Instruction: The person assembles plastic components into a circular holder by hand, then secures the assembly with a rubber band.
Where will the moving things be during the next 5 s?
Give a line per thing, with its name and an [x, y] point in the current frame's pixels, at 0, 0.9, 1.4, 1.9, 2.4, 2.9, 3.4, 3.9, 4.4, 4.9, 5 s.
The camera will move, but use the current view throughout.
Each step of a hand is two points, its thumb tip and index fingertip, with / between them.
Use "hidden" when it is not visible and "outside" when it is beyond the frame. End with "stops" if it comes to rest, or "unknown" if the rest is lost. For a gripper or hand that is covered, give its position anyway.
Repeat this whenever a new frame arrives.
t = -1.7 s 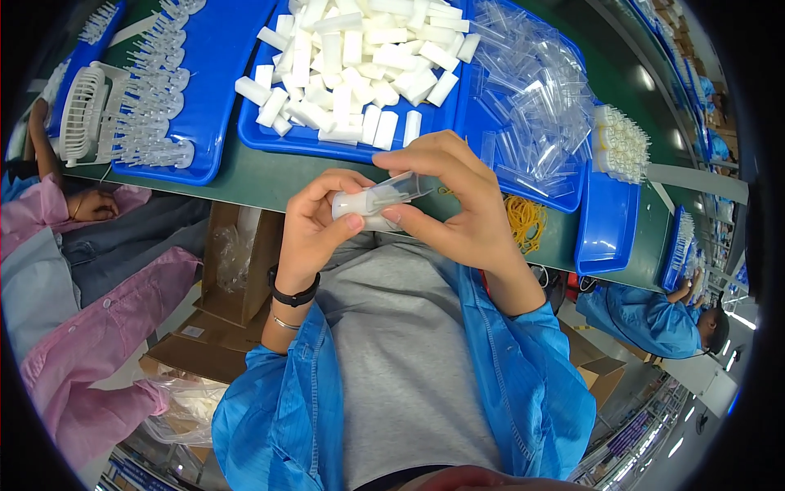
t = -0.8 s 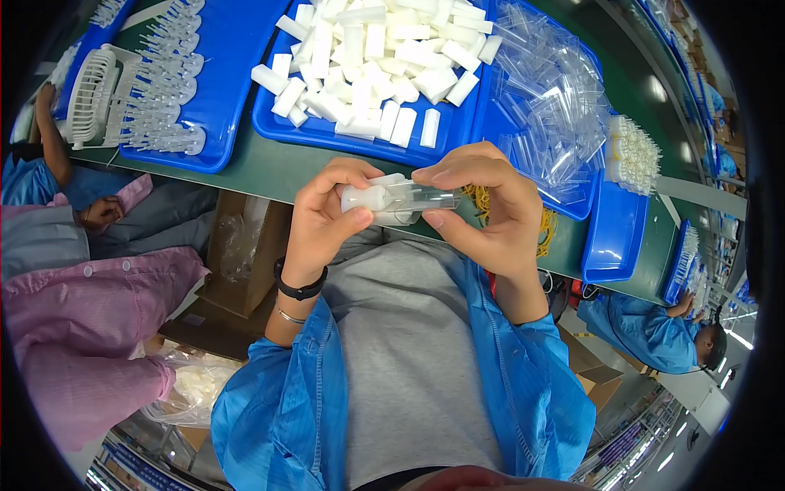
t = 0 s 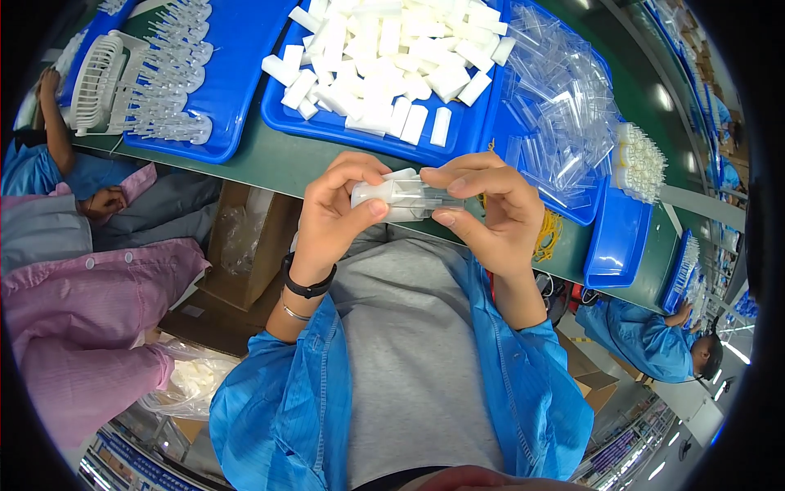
clear plastic sleeve: [428, 198] [418, 205] [424, 200] [428, 194] [415, 191] [407, 193] hidden hidden hidden hidden hidden
clear plastic sleeve: hidden hidden [513, 154] [513, 154] [513, 154] [513, 154] [513, 154] [513, 153] [480, 170] [454, 183] [446, 184]
left hand: [387, 208]/[383, 184] [385, 212]/[389, 191] [388, 211]/[387, 186] [361, 196]/[375, 165] [356, 202]/[374, 149] unknown
right hand: [434, 215]/[450, 190] [431, 225]/[457, 206] [438, 218]/[450, 199] [431, 215]/[436, 163] [426, 213]/[422, 175] [423, 211]/[416, 176] [439, 219]/[433, 183] [515, 159]/[531, 148] [481, 180]/[484, 155] [455, 198]/[455, 177] [449, 200]/[447, 181]

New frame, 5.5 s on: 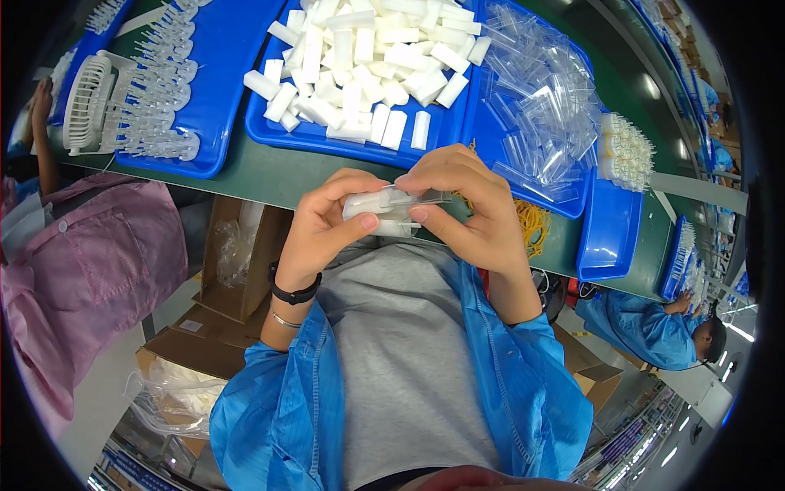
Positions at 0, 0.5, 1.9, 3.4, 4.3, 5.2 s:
clear plastic sleeve: [417, 196] [412, 191] [427, 176] [430, 165] [428, 167] [403, 188]
left hand: [376, 220]/[382, 186] [375, 217]/[374, 193] [322, 195]/[362, 183] [338, 206]/[360, 187] [348, 206]/[357, 186] [363, 206]/[365, 184]
right hand: [415, 211]/[409, 188] [404, 209]/[410, 163] [431, 195]/[440, 174] [407, 179]/[437, 151] [410, 183]/[440, 153] [409, 203]/[420, 170]

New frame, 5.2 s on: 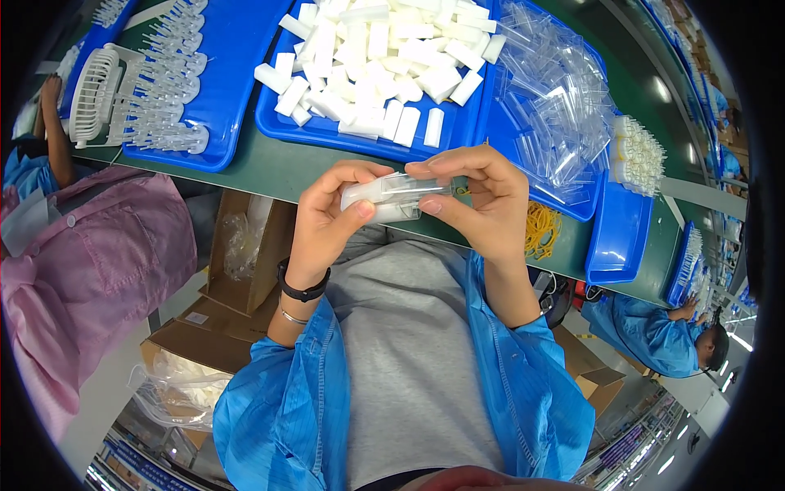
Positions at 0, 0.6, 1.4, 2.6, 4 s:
round holder with white wedge inserts: [375, 199] [375, 201] [370, 209] [394, 200] [384, 195]
clear plastic sleeve: [416, 187] [420, 191] [415, 202] [411, 194] hidden
left hand: [374, 203]/[377, 181] [381, 205]/[374, 184] [380, 212]/[379, 191] [368, 199]/[385, 163] [371, 212]/[377, 166]
right hand: [421, 202]/[433, 169] [422, 204]/[435, 175] [419, 212]/[438, 181] [415, 204]/[407, 177] [468, 193]/[469, 176]

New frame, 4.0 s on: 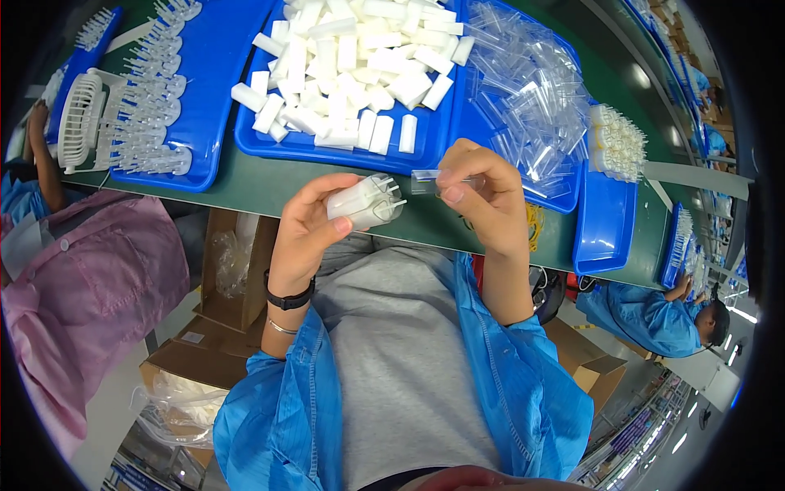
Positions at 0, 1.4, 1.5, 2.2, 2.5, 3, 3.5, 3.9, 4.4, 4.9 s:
clear plastic sleeve: [437, 182] [418, 181] [417, 180] [408, 191] [408, 190] [415, 186] [408, 187] [400, 199] [396, 206] [401, 210]
left hand: [350, 222]/[353, 177] [355, 223]/[350, 192] [355, 223]/[350, 192] [364, 221]/[362, 195] [360, 218]/[359, 194] [361, 218]/[359, 194] [363, 219]/[361, 195] [363, 217]/[361, 194] stops
right hand: [441, 195]/[439, 179] [400, 200]/[412, 145] [401, 202]/[415, 150] [396, 210]/[406, 170] [395, 208]/[393, 159] [403, 205]/[415, 160] [402, 206]/[414, 164] [395, 217]/[409, 181] [390, 219]/[412, 190] [391, 218]/[418, 194]

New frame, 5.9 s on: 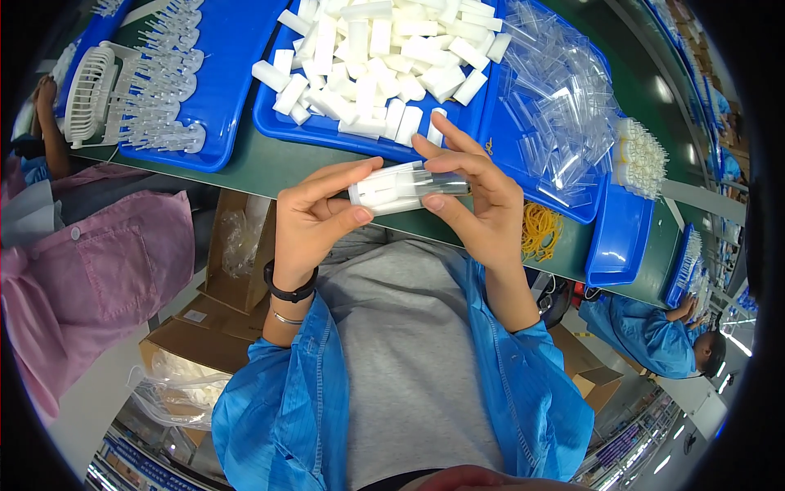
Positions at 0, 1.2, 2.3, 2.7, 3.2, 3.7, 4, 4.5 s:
round holder with white wedge inserts: [386, 190] [390, 203] [367, 186] [355, 164] [358, 178] [357, 199] [346, 203] [339, 210]
clear plastic sleeve: [434, 184] [402, 197] hidden hidden hidden hidden hidden hidden
yellow rubber band: hidden hidden hidden [510, 213] [513, 202] [511, 191] [498, 191] [489, 189]
left hand: [368, 211]/[369, 166] [376, 221]/[372, 176] [332, 192]/[355, 163] [307, 168]/[362, 152] [311, 176]/[371, 150] [295, 193]/[372, 152] [288, 192]/[365, 154] [283, 166]/[379, 164]
right hand: [426, 201]/[430, 166] [422, 207]/[407, 183] [502, 224]/[511, 209] [516, 220]/[520, 215] [539, 204]/[531, 202] [543, 180]/[525, 192] [543, 193]/[504, 168] [505, 205]/[474, 172]

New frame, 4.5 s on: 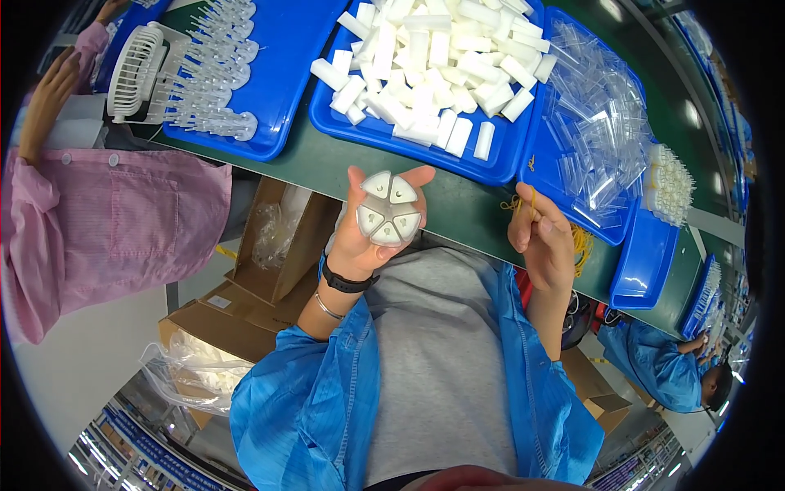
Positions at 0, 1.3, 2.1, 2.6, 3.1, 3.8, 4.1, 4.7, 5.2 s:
round holder with white wedge inserts: [389, 210] [408, 222] [422, 203] [425, 194] [435, 207] [417, 237] [431, 218] [453, 193] [452, 202]
yellow rubber band: [530, 204] [493, 138] [494, 141] [512, 185] [426, 203] [468, 222] [431, 216] [460, 182] [470, 199]
left hand: [337, 162]/[431, 170] [358, 164]/[429, 165] [369, 177]/[413, 147] [376, 197]/[416, 155] [408, 210]/[423, 172] [356, 225]/[405, 177] [413, 235]/[415, 186] [441, 227]/[430, 171] [418, 219]/[427, 169]
right hand: [543, 220]/[517, 186] [460, 204]/[482, 120] [455, 216]/[486, 122] [490, 211]/[497, 161] [442, 251]/[438, 189] [522, 212]/[510, 198] [455, 268]/[452, 200] [455, 209]/[469, 164] [492, 188]/[473, 165]

